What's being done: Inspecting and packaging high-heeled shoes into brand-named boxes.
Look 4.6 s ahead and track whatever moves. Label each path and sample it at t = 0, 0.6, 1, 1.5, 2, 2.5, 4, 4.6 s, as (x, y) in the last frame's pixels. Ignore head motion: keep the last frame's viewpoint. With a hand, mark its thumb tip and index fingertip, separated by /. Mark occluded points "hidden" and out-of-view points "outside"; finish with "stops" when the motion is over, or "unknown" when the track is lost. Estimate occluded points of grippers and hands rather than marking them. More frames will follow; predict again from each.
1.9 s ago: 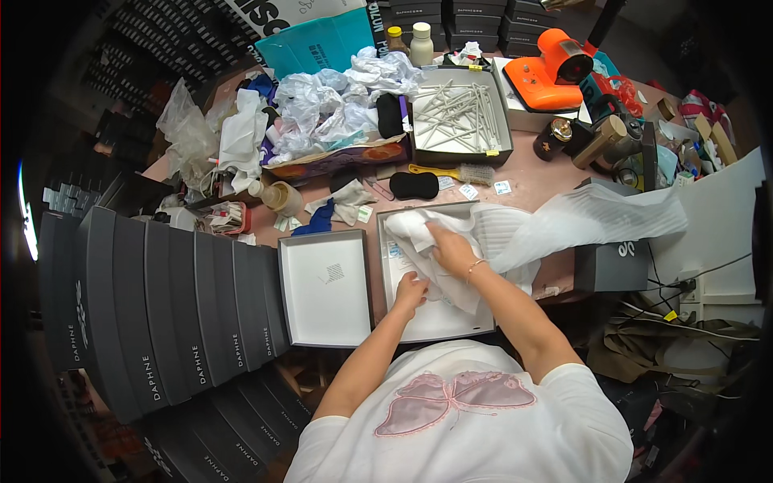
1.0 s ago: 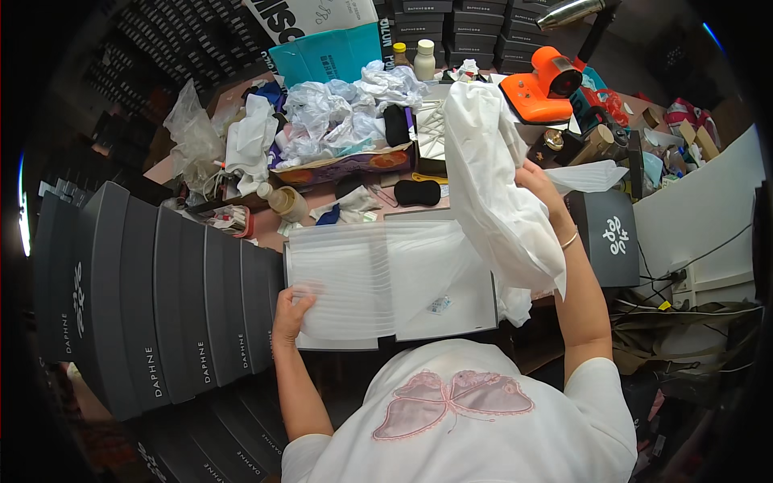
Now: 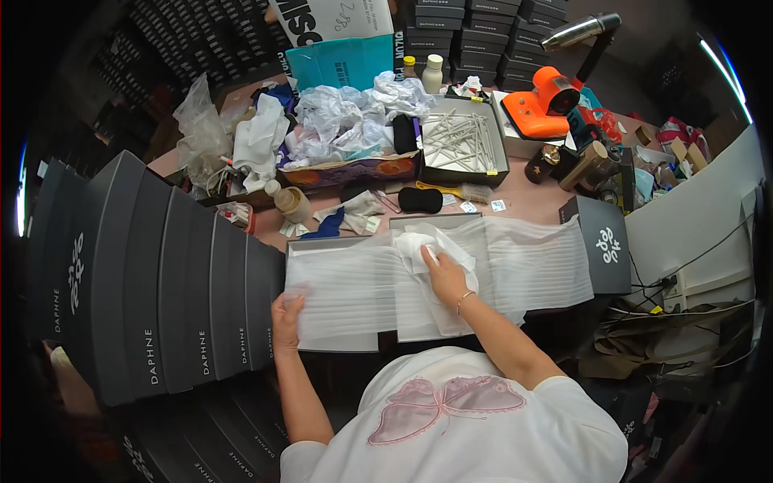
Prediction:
champagne satin high-heeled shoe: hidden hidden hidden (502, 264) (521, 258) (431, 277) (440, 271) (391, 288)
champagne satin high-heeled shoe: (442, 272) (438, 277) (441, 270) (434, 292) (442, 289) hidden hidden hidden
white tissue wrapping sheet: (524, 280) (524, 280) (524, 280) (524, 280) (540, 248) (444, 273) (325, 264) (309, 274)
white tissue wrapping sheet: (440, 268) (435, 271) (435, 251) (426, 277) (429, 259) stops
long white foam sheet: (435, 280) (420, 280) (434, 272) (444, 279) (461, 251) stops
white shoe support stick: hidden hidden hidden hidden hidden hidden (454, 265) (406, 293)
left hand: (302, 298)/(305, 290) (401, 296)/(384, 276) (372, 272)/(372, 263) (387, 286)/(381, 277) (419, 275)/(406, 251) (373, 260)/(395, 243) (270, 275)/(270, 267) (361, 279)/(396, 265)
right hand: (439, 274)/(427, 248) (465, 269)/(478, 236) (493, 250)/(496, 227) (470, 271)/(469, 267) (529, 256)/(531, 238) (440, 262)/(430, 263) (499, 271)/(485, 264) (432, 324)/(424, 314)

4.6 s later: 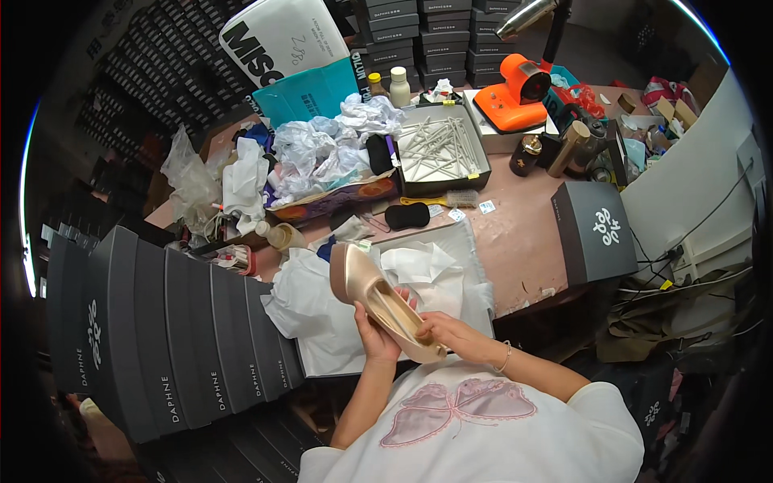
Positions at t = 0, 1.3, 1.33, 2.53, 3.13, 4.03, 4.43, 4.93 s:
champagne satin high-heeled shoe: (386, 308) (382, 318) (385, 320) (394, 334) (409, 338) (392, 329) (396, 292) (436, 337)
white cardboard toe insert: hidden (356, 296) (360, 299) (417, 268) hidden hidden (462, 283) (462, 283)
left hand: (354, 305)/(389, 285) (336, 307)/(378, 290) (341, 308)/(382, 291) (358, 326)/(392, 315) (377, 324)/(403, 314) (350, 328)/(383, 312) (389, 336)/(339, 294) (429, 376)/(394, 351)
right hand: (427, 340)/(420, 330) (382, 287)/(378, 279) (377, 309)/(376, 301) (420, 281)/(417, 270) (403, 327)/(406, 322) (429, 300)/(428, 269) (404, 279)/(391, 260) (438, 383)/(396, 358)

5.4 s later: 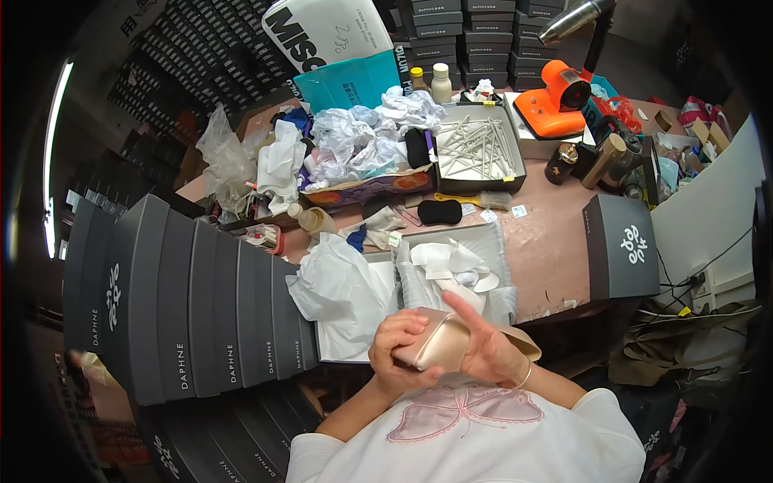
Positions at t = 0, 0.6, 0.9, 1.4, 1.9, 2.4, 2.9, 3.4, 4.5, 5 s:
champagne satin high-heeled shoe: (453, 343) (413, 322) (428, 341) (421, 342) (409, 336) (418, 323) (423, 328) (418, 326) (428, 331) (420, 329)
white cardboard toe insert: (487, 283) (487, 283) (487, 283) (487, 283) (487, 283) (474, 278) (423, 327) (408, 321) hidden (407, 305)
left hand: (447, 370)/(411, 337) (379, 251)/(379, 256) (393, 278)/(396, 290) (370, 297)/(386, 290) (361, 313)/(394, 303) (375, 297)/(418, 291) (392, 310)/(435, 305) (384, 307)/(425, 299) (390, 308)/(426, 297) (384, 310)/(427, 308)
right hand: (482, 350)/(435, 303) (445, 358)/(427, 324) (400, 334)/(408, 333) (396, 333)/(401, 331) (411, 358)/(398, 347) (479, 294)/(474, 283) (430, 349)/(425, 320) (435, 339)/(427, 327) (414, 291)/(396, 269) (474, 277)/(469, 270)

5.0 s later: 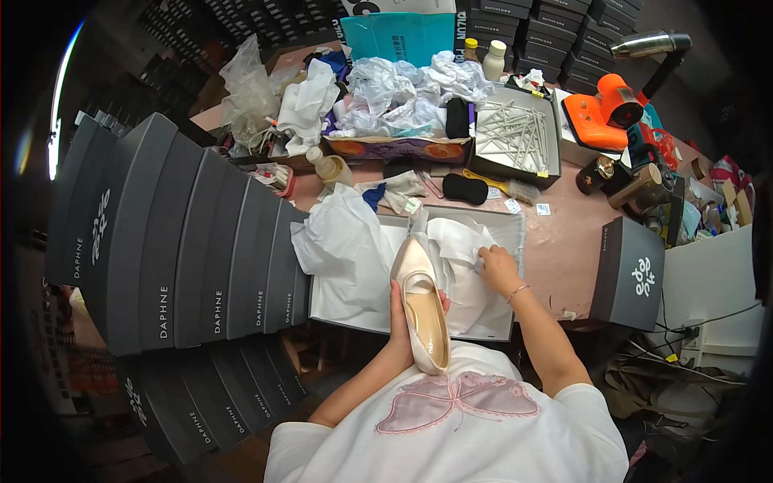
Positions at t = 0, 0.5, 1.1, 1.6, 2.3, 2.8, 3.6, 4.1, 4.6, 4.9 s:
champagne satin high-heeled shoe: (423, 308) (430, 304) (441, 306) (389, 286) (365, 275) stops
champagne satin high-heeled shoe: hidden hidden hidden hidden (461, 280) (454, 256) (471, 297) (517, 291) (569, 266) (579, 276)
white tissue wrapping sheet: (460, 260) (460, 260) (460, 260) (460, 260) (462, 265) (454, 250) (462, 298) (494, 279) (562, 253) (438, 201)
white cardboard toe insert: (418, 281) (425, 276) (443, 282) hidden hidden hidden hidden hidden hidden hidden
crumpled paper ball: (481, 261) (440, 295) hidden hidden hidden hidden hidden hidden hidden hidden
left hand: (390, 280)/(434, 287) (397, 277)/(441, 282) (409, 276)/(453, 287) (354, 268)/(411, 263) (404, 279)/(395, 257) (455, 308)/(447, 282) (396, 324)/(415, 290) (399, 278)/(407, 268) (478, 272)/(487, 265) (421, 247)/(419, 238)
right hand: (483, 265)/(480, 257) (442, 308)/(445, 285) (438, 287)/(451, 234) (432, 283)/(433, 243) (459, 286)/(472, 267) (467, 270)/(475, 241) (505, 290)/(498, 260) (596, 279)/(567, 266) (625, 284)/(602, 267) (621, 292)/(616, 278)

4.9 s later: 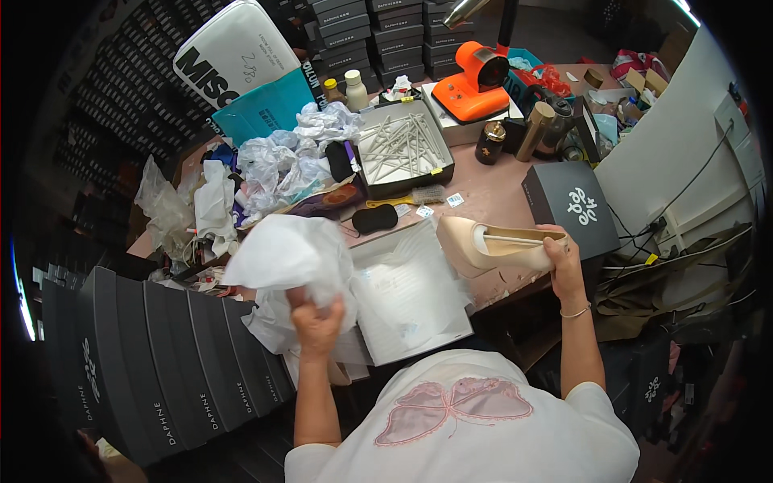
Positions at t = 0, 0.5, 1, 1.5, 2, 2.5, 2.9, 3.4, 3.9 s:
champagne satin high-heeled shoe: (498, 248) (387, 297) (350, 313) (383, 319) (382, 320) (389, 330) (400, 328) (380, 322) (391, 295)
white tissue wrapping sheet: (292, 266) (348, 291) stops
white cardboard toe insert: (479, 239) (352, 282) (298, 300) (316, 308) (392, 278) (392, 276) (391, 273) stops
white shoe support stick: (513, 239) (404, 304) hidden hidden hidden hidden hidden hidden hidden
left hand: (338, 296)/(335, 288) (361, 291)/(395, 272) (316, 310)/(357, 296) (347, 315)/(378, 297) (349, 316)/(384, 301) (357, 324)/(385, 310) (368, 320)/(398, 306) (345, 322)/(371, 304) (385, 339)/(329, 307)
right hand: (548, 239)/(540, 228) (445, 323)/(428, 302) (421, 239)/(427, 234) (373, 301)/(372, 296) (419, 284)/(418, 280) (387, 320)/(386, 312) (396, 317)/(396, 313) (427, 280)/(425, 262) (395, 280)/(382, 262)

